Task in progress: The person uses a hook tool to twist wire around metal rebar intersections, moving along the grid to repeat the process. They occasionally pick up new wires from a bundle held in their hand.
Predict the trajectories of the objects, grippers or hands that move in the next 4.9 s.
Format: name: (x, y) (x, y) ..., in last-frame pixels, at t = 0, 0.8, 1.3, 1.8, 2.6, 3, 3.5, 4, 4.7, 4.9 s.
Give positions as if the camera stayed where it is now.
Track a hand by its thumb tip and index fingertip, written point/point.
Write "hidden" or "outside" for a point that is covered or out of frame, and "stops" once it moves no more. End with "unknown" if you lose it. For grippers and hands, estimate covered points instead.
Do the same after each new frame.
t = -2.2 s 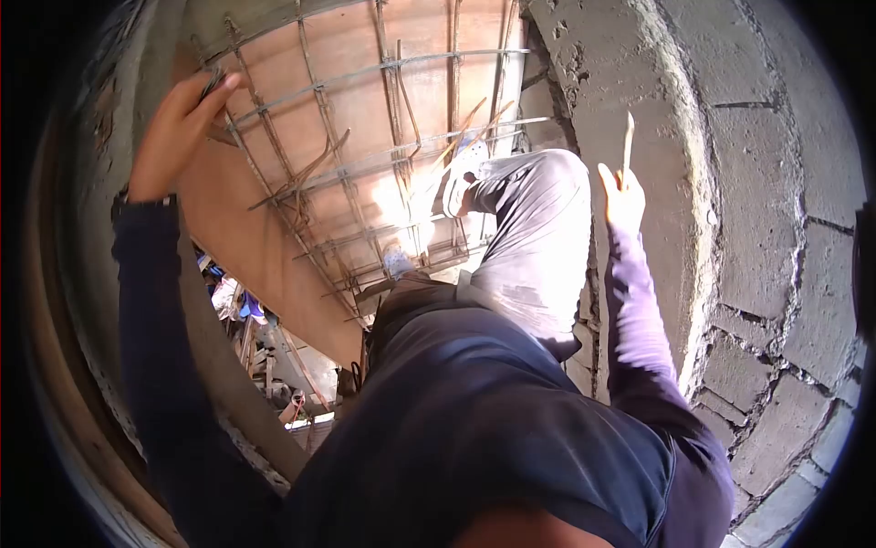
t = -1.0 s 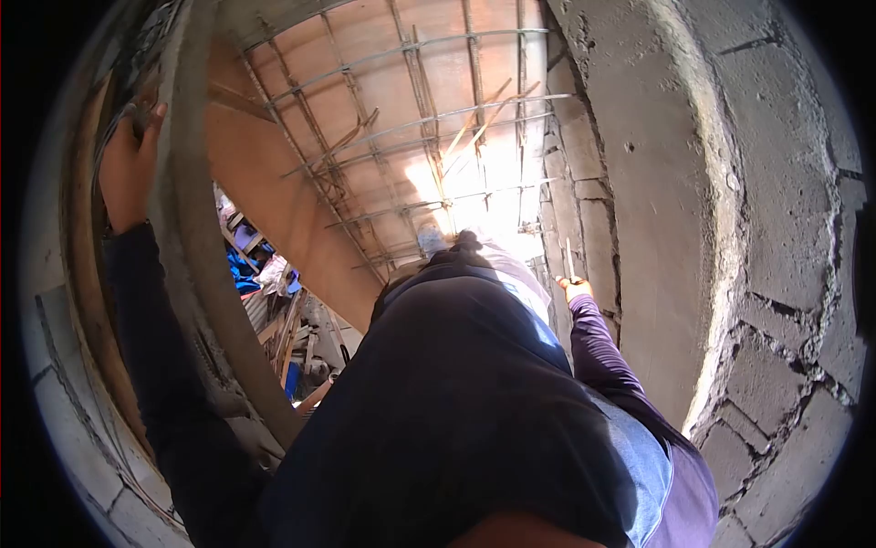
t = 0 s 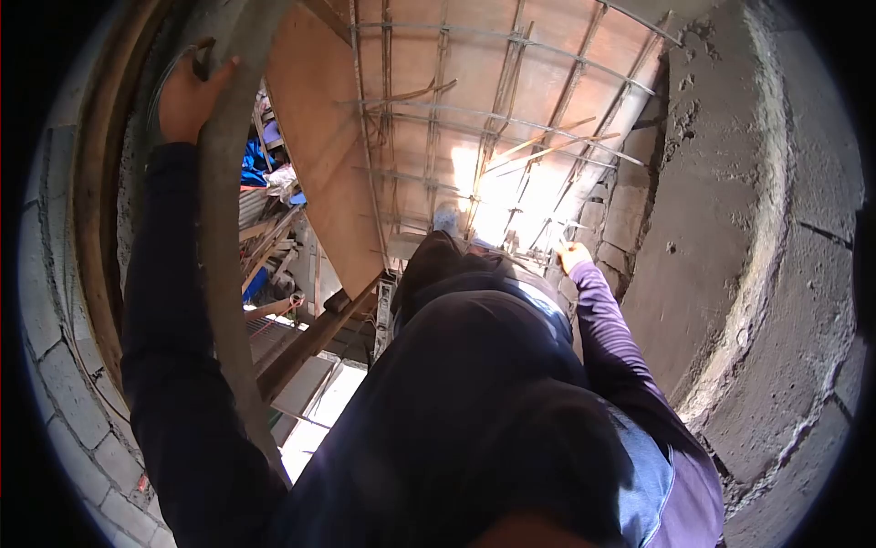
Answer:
metal hook tool: (564, 238) (531, 231) (464, 160) (373, 103) (358, 88) (395, 106) (394, 90) (380, 92) (374, 89) (369, 79)
bundle of tie wires: (178, 62) (164, 85) (177, 64) (187, 53) (196, 56) (201, 52) (196, 53) stops
short bent rebar rod: (407, 96) (407, 96) (407, 96) (407, 96) (410, 87) (417, 104) (416, 78) (395, 66) (393, 75) (382, 69)
right hand: (552, 245)/(555, 256) (506, 228)/(509, 233) (454, 168)/(452, 179) (369, 93)/(368, 110) (384, 76)/(380, 81) (368, 94)/(374, 100) (360, 95)/(366, 99) (343, 95)/(352, 98) (340, 102)/(344, 106) (342, 98)/(344, 102)

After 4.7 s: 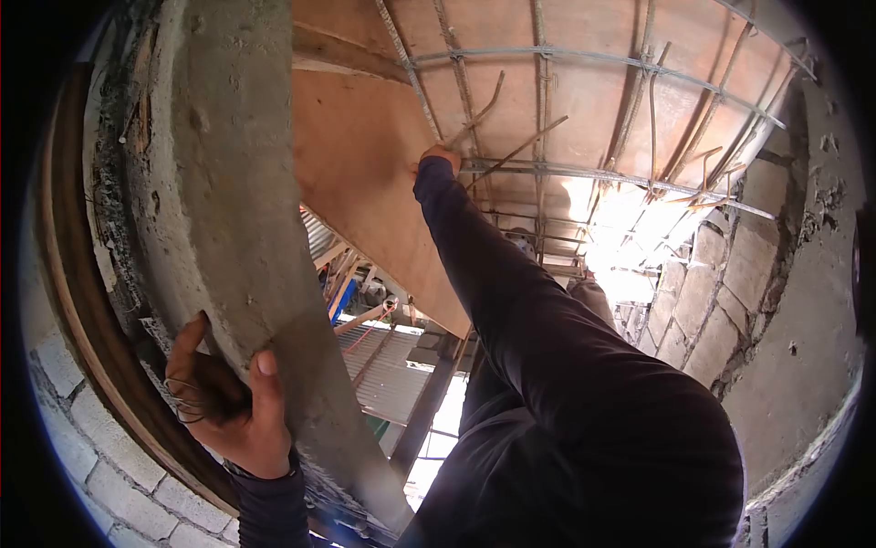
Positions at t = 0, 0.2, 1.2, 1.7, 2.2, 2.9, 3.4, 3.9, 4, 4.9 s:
metal hook tool: (458, 141) (448, 127) (441, 135) (448, 129) (447, 141) (455, 140) (447, 123) (437, 119) (449, 131) (442, 140)
short bent rebar rod: (479, 116) (462, 110) (459, 93) (424, 100) (419, 111) (418, 107) (433, 88) (419, 96) (431, 91) (423, 105)
left hand: (260, 352)/(194, 317) (260, 349)/(196, 317) (282, 338)/(211, 313) (280, 332)/(214, 307) (278, 339)/(215, 316) (256, 366)/(211, 349) (246, 375)/(209, 360) (250, 371)/(215, 357) stops
right hand: (419, 168)/(425, 170) (419, 160)/(423, 165) (439, 138)/(441, 149) (444, 134)/(443, 147) (433, 129)/(431, 136) (441, 116)/(444, 137) (435, 107)/(441, 130) (428, 110)/(437, 130) (434, 107)/(438, 131) (445, 107)/(434, 122)

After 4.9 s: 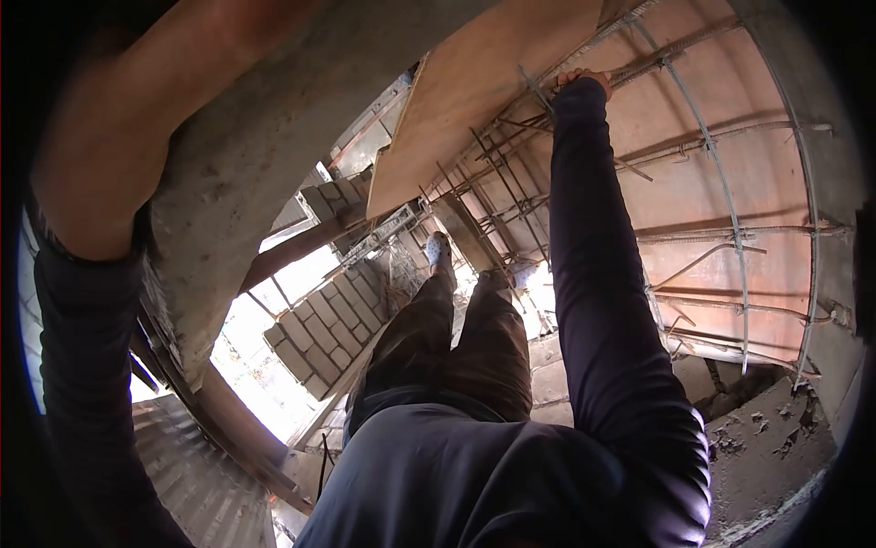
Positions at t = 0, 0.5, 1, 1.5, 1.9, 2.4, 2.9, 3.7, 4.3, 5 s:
metal hook tool: (568, 79) (583, 79) (592, 108) (606, 114) (579, 145) (621, 123) (706, 123) (604, 65) (593, 71) (583, 268)
short bent rebar rod: (595, 48) (594, 57) (592, 67) (591, 78) (559, 109) (591, 82) (592, 85) (648, 40) (644, 48) (596, 88)
left hand: (205, 28)/outside (204, 7)/outside (219, 4)/outside unknown
right hand: (603, 69)/(582, 64) (594, 72)/(573, 71) (593, 91)/(582, 81) (631, 106)/(604, 96) (587, 138)/(579, 130) (651, 114)/(622, 109) (737, 107)/(692, 102) (625, 37)/(601, 57) (601, 60)/(605, 67) (578, 261)/(573, 260)

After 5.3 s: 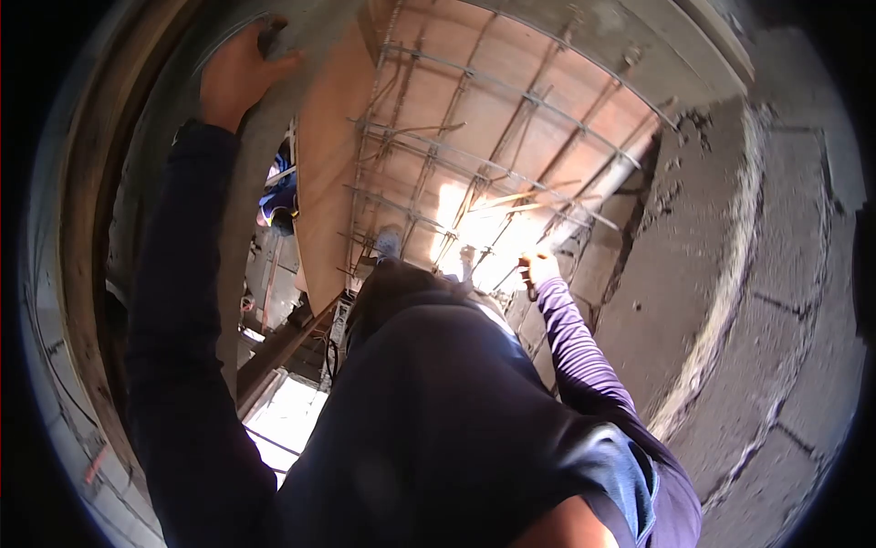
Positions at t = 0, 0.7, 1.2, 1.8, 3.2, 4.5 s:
metal hook tool: (530, 274) (532, 380) (504, 391) (487, 393) (482, 361) (462, 326)
left hand: (300, 45)/(281, 19) (418, 278)/(414, 266) (405, 211)/(396, 201) (405, 232)/(401, 224) (388, 221)/(382, 212) (365, 129)/(362, 133)
right hand: (522, 253)/(520, 255) (517, 382)/(514, 392) (485, 402)/(484, 402) (473, 395)/(474, 397) (474, 365)/(473, 369) (453, 331)/(459, 341)

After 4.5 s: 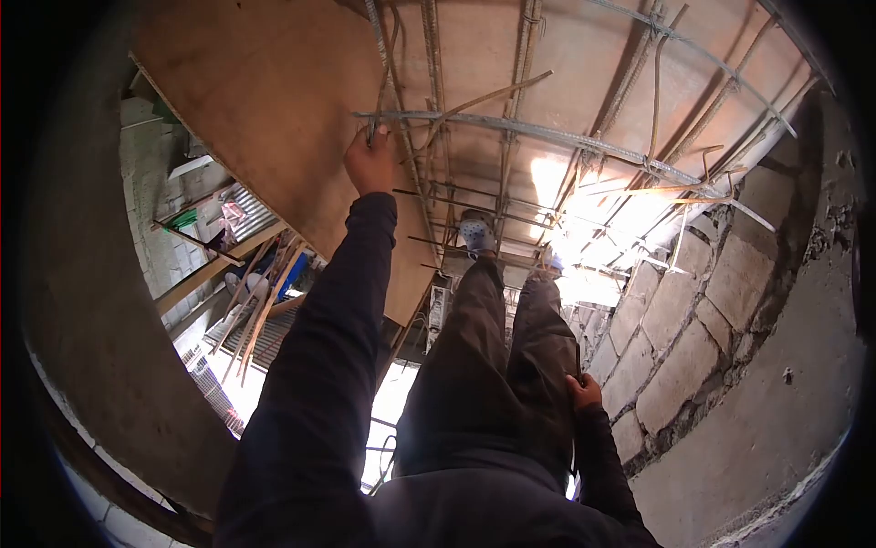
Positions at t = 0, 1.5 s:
left hand: (384, 129)/(384, 134) (396, 123)/(398, 121)

